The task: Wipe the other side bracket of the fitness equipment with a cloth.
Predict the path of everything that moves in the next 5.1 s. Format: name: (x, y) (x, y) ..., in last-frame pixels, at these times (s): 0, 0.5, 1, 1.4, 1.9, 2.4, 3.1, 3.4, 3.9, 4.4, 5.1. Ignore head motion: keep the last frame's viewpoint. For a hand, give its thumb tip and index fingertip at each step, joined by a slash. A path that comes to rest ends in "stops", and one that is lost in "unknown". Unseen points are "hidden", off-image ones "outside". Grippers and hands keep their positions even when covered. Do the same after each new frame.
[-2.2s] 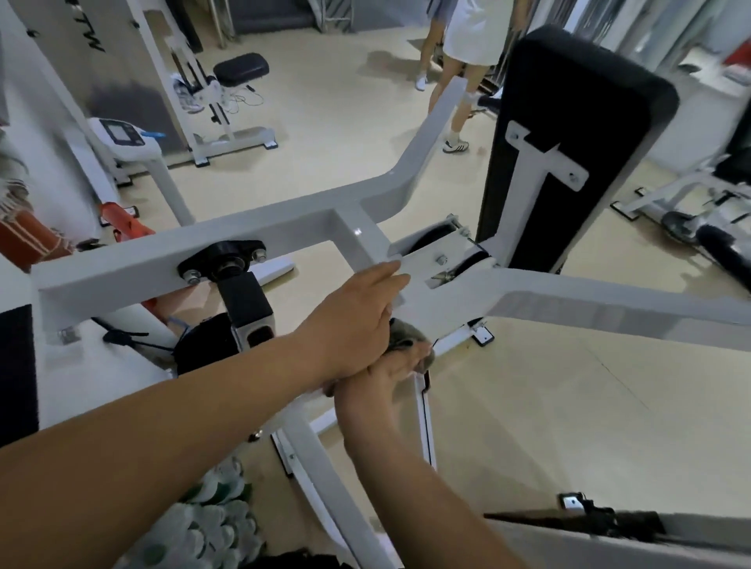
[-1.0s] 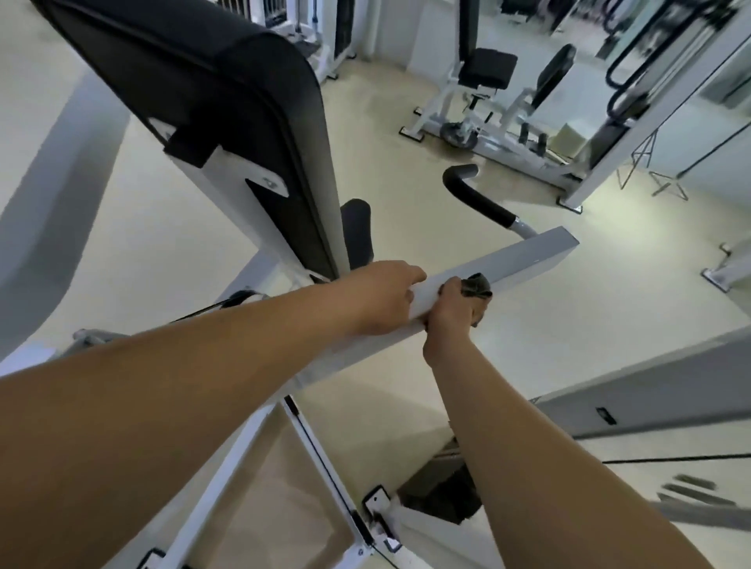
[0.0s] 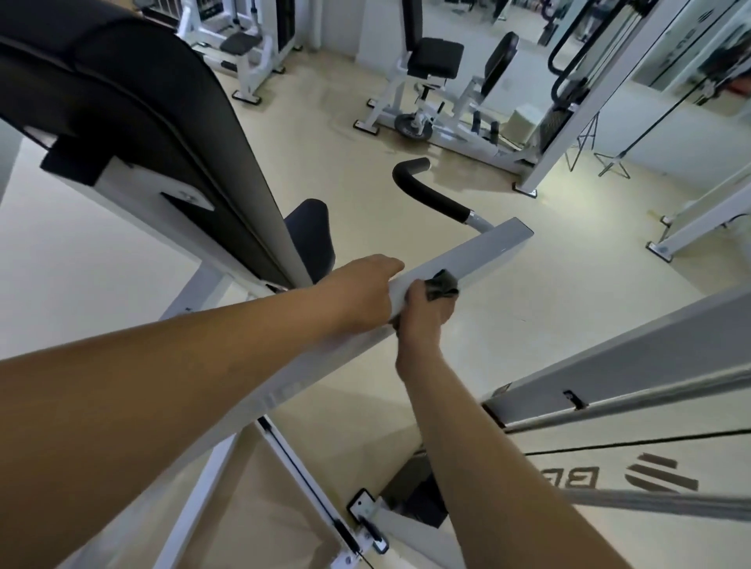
gray cleaning cloth: (439, 287) (367, 328) (88, 533) outside outside outside outside outside outside outside outside
left hand: (404, 287)/(396, 268) (277, 377)/(288, 344) outside unknown
right hand: (410, 286)/(433, 281) (332, 326)/(379, 324) outside/(133, 501) outside unknown

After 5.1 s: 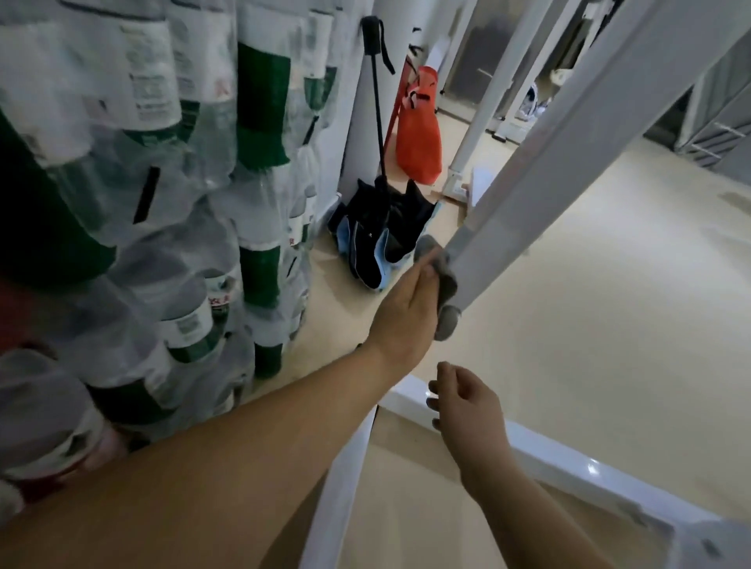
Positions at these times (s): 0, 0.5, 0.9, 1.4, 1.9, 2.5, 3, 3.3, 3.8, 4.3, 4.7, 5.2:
gray cleaning cloth: (441, 287) (372, 381) (339, 466) (327, 550) outside (422, 487) (360, 487) (352, 529) outside (465, 432) (397, 394) (416, 404)
left hand: (427, 265)/(439, 252) (370, 370)/(374, 344) (339, 463)/(331, 438) (335, 532)/(312, 481) outside/(292, 541) (359, 444)/(354, 404) (352, 456)/(347, 411) (311, 472)/(317, 436) (323, 514)/(319, 464) (387, 442)/(391, 430) (374, 424)/(385, 401) (391, 449)/(394, 403)
right hand: (443, 363)/(429, 380) (402, 406)/(395, 423) (379, 451)/(369, 448) (369, 497)/(354, 506) (367, 519)/(355, 520) (450, 455)/(432, 443) (367, 409)/(367, 395) (331, 535)/(350, 501) outside/(323, 564) (465, 449)/(466, 427) (390, 406)/(405, 369) (424, 416)/(433, 381)

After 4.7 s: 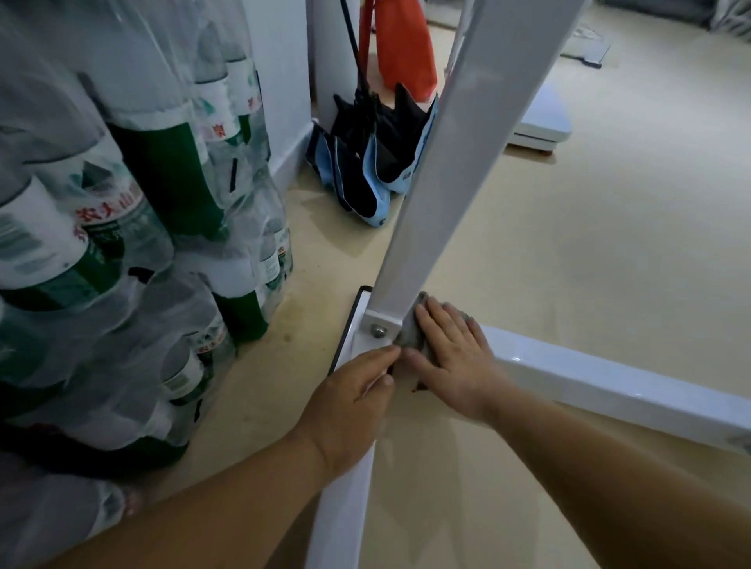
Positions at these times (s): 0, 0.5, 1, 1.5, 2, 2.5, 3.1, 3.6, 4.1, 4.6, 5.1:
gray cleaning cloth: (413, 334) (441, 345) (431, 342) (416, 342) (574, 382) (492, 355) (699, 415) (699, 429) (632, 421) (504, 374) (390, 359)
left hand: (386, 374)/(398, 344) (413, 404)/(410, 343) (404, 399)/(404, 343) (411, 402)/(407, 343) (481, 473)/(447, 383) (481, 477)/(454, 379) (551, 508)/(502, 401) (545, 512)/(504, 400) (529, 509)/(504, 402) (454, 419)/(486, 389) (317, 385)/(339, 378)
right hand: (406, 349)/(420, 303) (453, 358)/(460, 314) (446, 363)/(451, 312) (425, 350)/(433, 297) (574, 398)/(597, 349) (466, 375)/(494, 322) (663, 412)/(698, 373) (676, 431)/(747, 422) (651, 384)/(696, 421) (509, 338)/(539, 379) (402, 364)/(382, 353)

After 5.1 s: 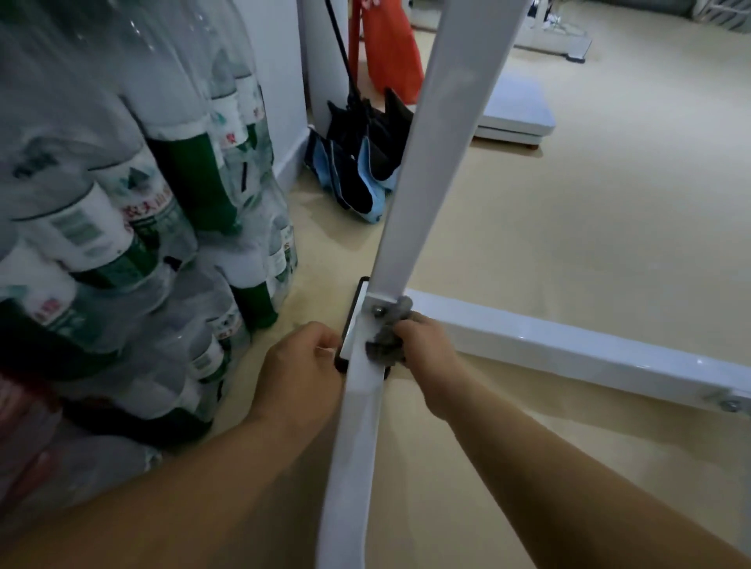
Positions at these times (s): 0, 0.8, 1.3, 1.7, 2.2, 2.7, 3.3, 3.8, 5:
gray cleaning cloth: (390, 332) (354, 472) (340, 474) (324, 472) (346, 445) (353, 465) (321, 428) (341, 519) (375, 445)
left hand: (326, 355)/(346, 347) (298, 424)/(288, 411) (262, 390)/(271, 392) (268, 408)/(249, 412) (291, 379)/(275, 377) (352, 384)/(378, 380) (333, 337)/(352, 331) (301, 332)/(330, 362) (364, 492)/(353, 453)
right hand: (401, 336)/(382, 328) (371, 410)/(355, 419) (377, 417)/(363, 443) (423, 413)/(437, 426) (439, 395)/(421, 400) (359, 393)/(317, 409) (379, 397)/(335, 376) (405, 388)/(369, 378) (423, 405)/(420, 414)

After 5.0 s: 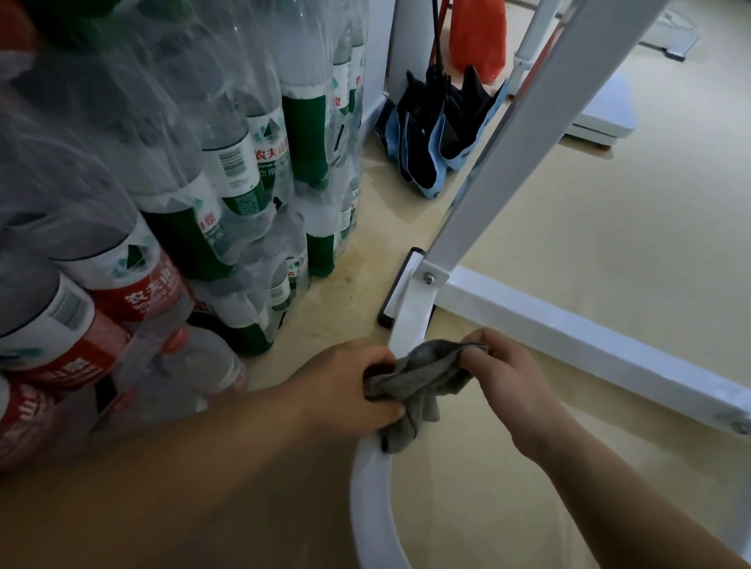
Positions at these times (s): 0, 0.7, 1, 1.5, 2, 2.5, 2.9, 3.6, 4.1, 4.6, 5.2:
gray cleaning cloth: (419, 381) (331, 356) (237, 483) hidden hidden hidden hidden hidden hidden hidden hidden
left hand: (406, 413)/(400, 384) (319, 383)/(325, 395) (207, 490)/(206, 470) unknown
right hand: (464, 359)/(459, 366) (355, 390)/(327, 297) (228, 473)/(223, 446) unknown

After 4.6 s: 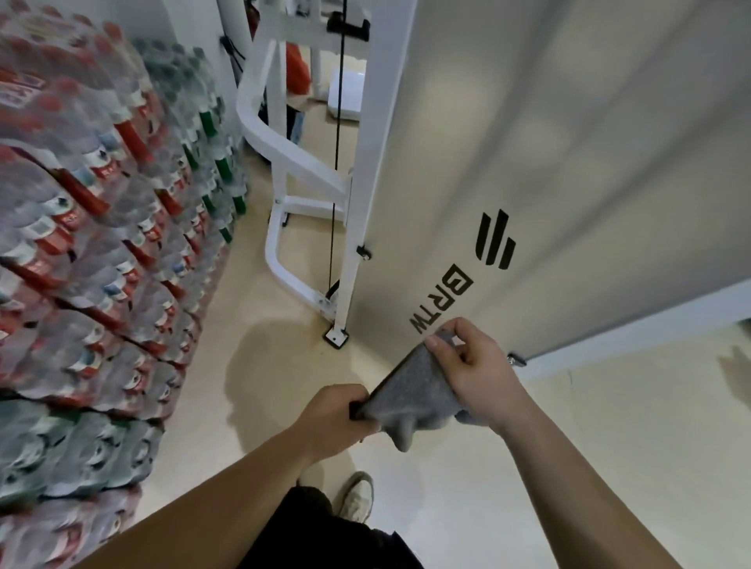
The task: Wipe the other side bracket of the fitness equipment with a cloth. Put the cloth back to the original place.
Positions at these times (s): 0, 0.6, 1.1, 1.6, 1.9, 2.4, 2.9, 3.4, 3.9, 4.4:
gray cleaning cloth: (413, 393) (389, 466) (627, 562) outside outside outside outside (731, 117) (667, 52) (597, 3)
left hand: (378, 430)/(363, 423) (352, 412)/(352, 415) (623, 534)/(644, 539) outside outside outside outside (731, 116)/(716, 120) (671, 40)/(669, 38) outside
right hand: (432, 331)/(437, 342) (455, 432)/(452, 457) (652, 533)/(637, 528) outside outside outside outside (737, 101)/(728, 103) (665, 41)/(654, 46) outside

